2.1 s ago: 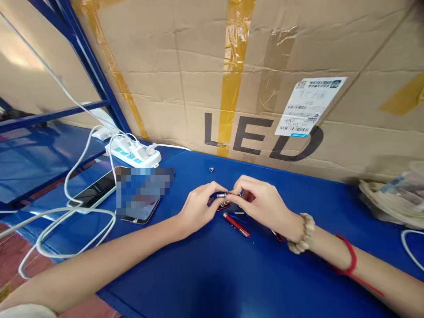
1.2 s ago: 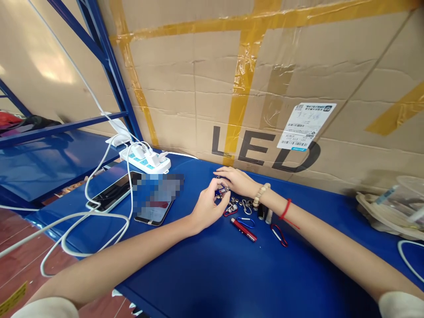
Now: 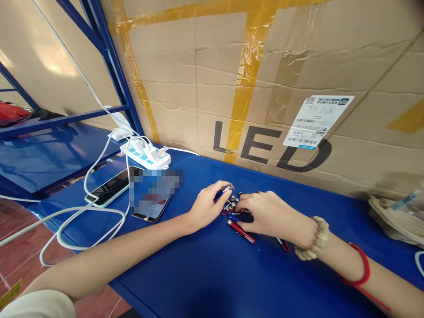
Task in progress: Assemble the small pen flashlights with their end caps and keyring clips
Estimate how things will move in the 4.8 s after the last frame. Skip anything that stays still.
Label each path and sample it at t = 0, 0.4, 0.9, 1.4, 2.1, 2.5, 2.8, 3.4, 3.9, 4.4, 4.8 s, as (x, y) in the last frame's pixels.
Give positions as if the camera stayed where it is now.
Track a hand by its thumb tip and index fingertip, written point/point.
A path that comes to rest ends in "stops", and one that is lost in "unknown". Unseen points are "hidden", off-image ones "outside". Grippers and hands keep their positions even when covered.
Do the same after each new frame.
blue flashlight end cap: (240, 216) (242, 204) (238, 194) (229, 197) (231, 197) (231, 199) (231, 198) (233, 184) (231, 183) (229, 181) (233, 188)
left hand: (230, 191)/(233, 191) (226, 186)/(226, 194) (231, 189)/(223, 192) (224, 186)/(220, 190) (227, 188)/(219, 194) (227, 191)/(221, 197) (228, 191)/(222, 197) (229, 193)/(228, 198) (228, 193)/(226, 199) (226, 187)/(228, 190) (234, 197)/(229, 190)
right hand: (240, 218)/(244, 218) (242, 208)/(244, 215) (231, 195)/(230, 194) (227, 204)/(224, 197) (229, 201)/(227, 198) (229, 203)/(232, 207) (229, 200)/(233, 208) (239, 188)/(228, 182) (236, 191)/(225, 184) (235, 188)/(226, 178) (230, 193)/(225, 187)

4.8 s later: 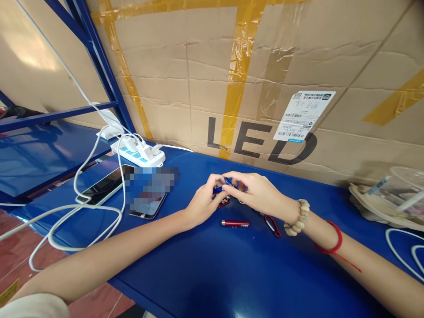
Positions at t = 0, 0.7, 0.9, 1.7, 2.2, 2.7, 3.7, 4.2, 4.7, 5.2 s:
blue pen flashlight: (219, 188) (223, 181) (224, 182) (250, 202) (254, 209) (258, 206) (266, 183) (259, 191) (264, 197) (257, 218)
red pen flashlight: (235, 223) (235, 223) (235, 223) (235, 223) (234, 219) (233, 206) (233, 207) (230, 200) hidden hidden
left hand: (228, 190)/(224, 184) (222, 184)/(221, 183) (222, 182)/(220, 179) (238, 220)/(229, 216) (237, 222)/(232, 217) (235, 204)/(235, 198) (235, 210)/(231, 206) (233, 207)/(239, 195) (237, 212)/(241, 195) (235, 209)/(252, 193)
right hand: (225, 186)/(220, 181) (226, 183)/(217, 178) (230, 183)/(220, 183) (242, 179)/(252, 188) (258, 193)/(244, 205) (253, 205)/(243, 200) (270, 186)/(259, 183) (261, 192)/(251, 192) (258, 196)/(249, 193) (248, 222)/(243, 208)

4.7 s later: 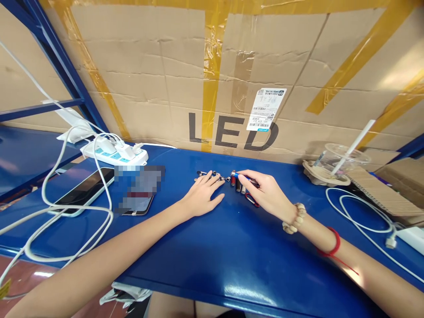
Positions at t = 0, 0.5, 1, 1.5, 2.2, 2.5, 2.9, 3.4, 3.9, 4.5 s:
blue pen flashlight: (244, 178) (240, 194) (239, 204) (236, 202) (248, 215) (243, 210) (239, 203) (239, 199) (237, 201) (239, 203)
left hand: (224, 195)/(226, 181) (222, 189)/(234, 175) (211, 174)/(228, 173) (207, 172)/(220, 167) (190, 159)/(199, 155) (192, 162)/(201, 157) (196, 164)/(204, 156) (192, 165)/(211, 161) (205, 173)/(221, 177) (205, 173)/(216, 184)
right hand: (240, 177)/(232, 176) (233, 199)/(228, 189) (232, 208)/(227, 203) (238, 201)/(227, 198) (234, 218)/(253, 224) (236, 211)/(247, 220) (235, 206)/(230, 202) (238, 201)/(229, 197) (236, 205)/(226, 200) (230, 206)/(228, 202)

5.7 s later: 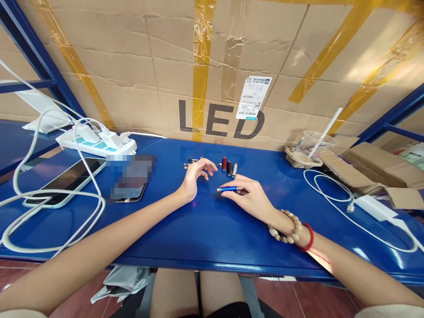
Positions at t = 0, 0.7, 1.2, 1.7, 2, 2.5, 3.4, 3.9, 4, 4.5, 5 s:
blue pen flashlight: (229, 189) (230, 187) (231, 184) (229, 183) (230, 181) (228, 183) (229, 184) (232, 184) (232, 185) (239, 164) (253, 165)
left hand: (205, 161)/(215, 170) (203, 160)/(213, 167) (203, 161)/(213, 166) (203, 161)/(212, 167) (202, 160)/(211, 166) (202, 161)/(212, 166) (203, 161)/(212, 167) (202, 161)/(211, 167) (203, 162)/(212, 167) (205, 163)/(211, 167) (203, 165)/(208, 166)
right hand: (221, 192)/(220, 189) (223, 189)/(221, 185) (224, 187)/(221, 184) (224, 186)/(220, 182) (225, 184)/(221, 180) (226, 186)/(220, 182) (225, 186)/(219, 181) (226, 185)/(223, 184) (226, 185)/(222, 184) (242, 170)/(237, 159) (255, 168)/(251, 165)

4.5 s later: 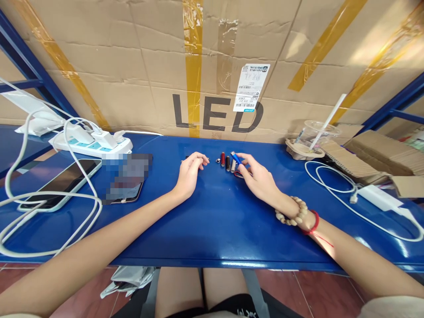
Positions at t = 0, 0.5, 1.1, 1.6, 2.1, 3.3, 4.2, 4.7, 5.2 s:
blue pen flashlight: (237, 159) (251, 159) (251, 158) (250, 158) (244, 154) stops
silver flashlight end cap: (233, 165) (233, 165) (233, 165) (233, 165) (233, 165) (233, 165) (232, 170) (230, 174) (229, 177)
left hand: (201, 160)/(208, 164) (200, 161)/(204, 162) (200, 162)/(204, 163) (199, 162)/(204, 164) (200, 162)/(205, 164) (199, 162)/(205, 164) (198, 170)/(205, 161) (204, 171)/(210, 162) (210, 173)/(214, 165)
right hand: (240, 165)/(235, 154) (254, 162)/(250, 160) (252, 163)/(249, 158) (252, 163)/(248, 159) (245, 160)/(242, 156) (232, 174)/(232, 160) (233, 175)/(231, 167) (230, 182)/(227, 167) (229, 183)/(226, 170)

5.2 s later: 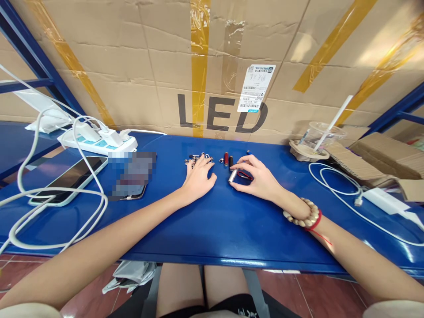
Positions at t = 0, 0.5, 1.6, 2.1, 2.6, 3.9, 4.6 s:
left hand: (213, 172)/(217, 165) (211, 171)/(213, 160) (208, 171)/(206, 159) (206, 169)/(211, 160) (206, 169)/(211, 160) (200, 170)/(213, 160) (204, 170)/(207, 161)

